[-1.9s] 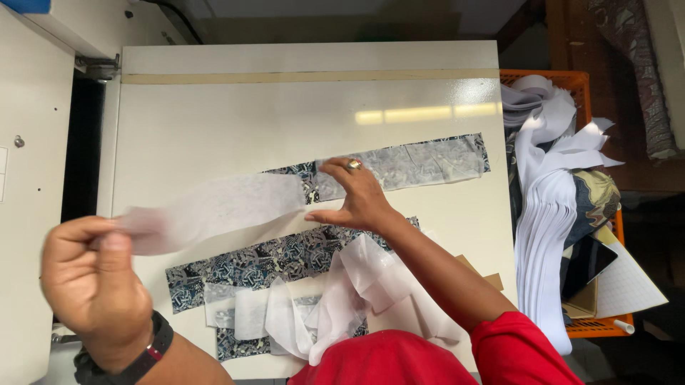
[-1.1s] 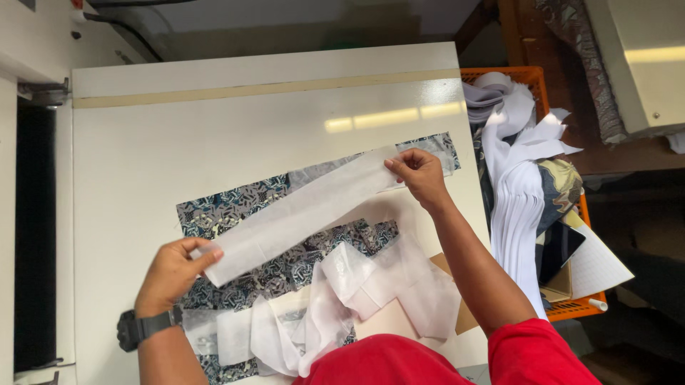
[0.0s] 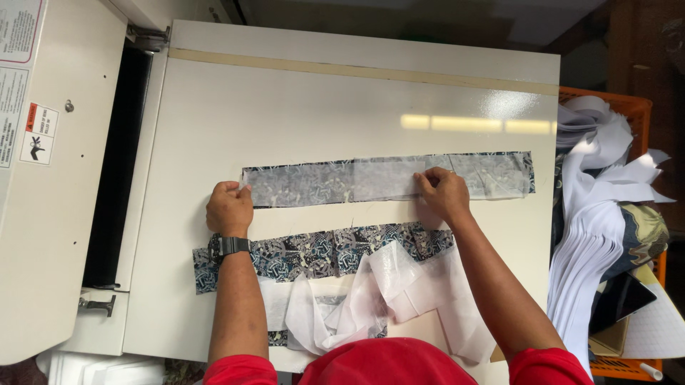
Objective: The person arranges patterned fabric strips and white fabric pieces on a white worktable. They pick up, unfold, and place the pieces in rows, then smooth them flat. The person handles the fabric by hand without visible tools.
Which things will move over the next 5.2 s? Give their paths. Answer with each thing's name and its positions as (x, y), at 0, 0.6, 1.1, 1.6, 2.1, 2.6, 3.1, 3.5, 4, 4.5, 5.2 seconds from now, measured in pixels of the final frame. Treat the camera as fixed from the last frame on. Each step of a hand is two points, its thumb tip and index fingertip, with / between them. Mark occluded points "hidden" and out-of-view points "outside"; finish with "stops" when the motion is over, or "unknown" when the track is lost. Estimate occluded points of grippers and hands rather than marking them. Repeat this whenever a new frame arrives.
long patterned fabric strip: (323, 255) (323, 255) (323, 255) (323, 255) (323, 255) (323, 255) (323, 255) (323, 255) (323, 255) (323, 255) (315, 240)
crumpled bunch of white interfacing pieces: (369, 296) (369, 296) (369, 296) (369, 296) (369, 296) (369, 296) (369, 296) (369, 296) (369, 296) (361, 317) (354, 330)
left hand: (246, 188)/(237, 188) (246, 188)/(247, 178) (249, 191)/(245, 179) (299, 191)/(262, 169) (288, 191)/(247, 171) (287, 191)/(247, 172) (287, 190)/(246, 171) (288, 193)/(247, 174) (290, 249)/(258, 221) (315, 336)/(290, 303) (217, 248)/(202, 253)
right hand: (417, 177)/(423, 179) (419, 177)/(425, 180) (426, 176)/(437, 170) (379, 198)/(403, 164) (479, 176)/(506, 156) (518, 155)/(521, 160) (522, 159)/(529, 159) (466, 175)/(502, 153) (436, 263)/(447, 228) (399, 331)/(387, 314) (414, 229)/(428, 220)

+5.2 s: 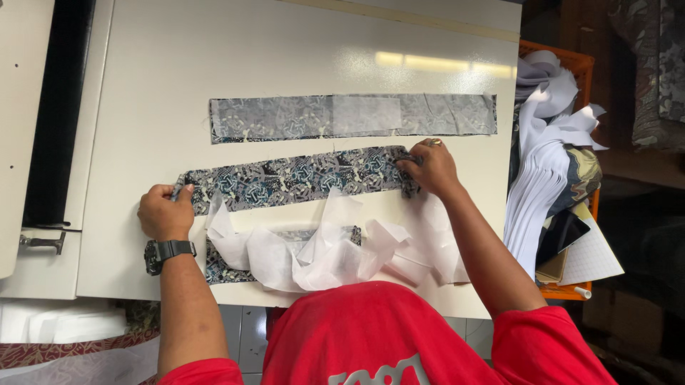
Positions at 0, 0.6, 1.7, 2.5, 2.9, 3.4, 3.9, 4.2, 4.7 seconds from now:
long patterned fabric strip: (298, 180) (305, 171) (334, 210) (345, 210) (368, 218) (388, 233) (386, 234) (381, 240) (376, 235)
patterned fabric strip with curved end: hidden (306, 173) (326, 169) stops
left hand: (191, 189)/(174, 194) (184, 174)/(170, 176) (196, 225)/(180, 216) (159, 248)/(122, 223) (176, 280)/(166, 256) (200, 312)/(179, 271) (190, 316)/(169, 275) (183, 318)/(161, 279) (170, 304)/(153, 262)
right hand: (399, 165)/(411, 157) (441, 155)/(440, 151) (465, 202)/(481, 190) (512, 192)/(515, 194) (534, 188)/(535, 183) (534, 184)/(535, 186) (543, 185)/(543, 192) (546, 189)/(544, 190) (548, 187)/(547, 186)

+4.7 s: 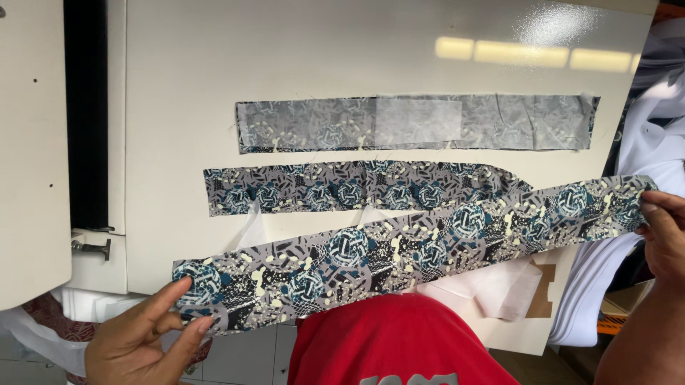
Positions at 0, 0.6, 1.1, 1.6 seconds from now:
long patterned fabric strip: (417, 252) (402, 198) (409, 64) (396, 17)
left hand: (198, 321)/(182, 278) (198, 242)/(184, 202) (245, 66)/(232, 37) (197, 150)/(166, 135)
right hand: (649, 207)/(647, 206) (638, 165)/(635, 159) (610, 56)/(605, 49) (576, 93)/(584, 82)

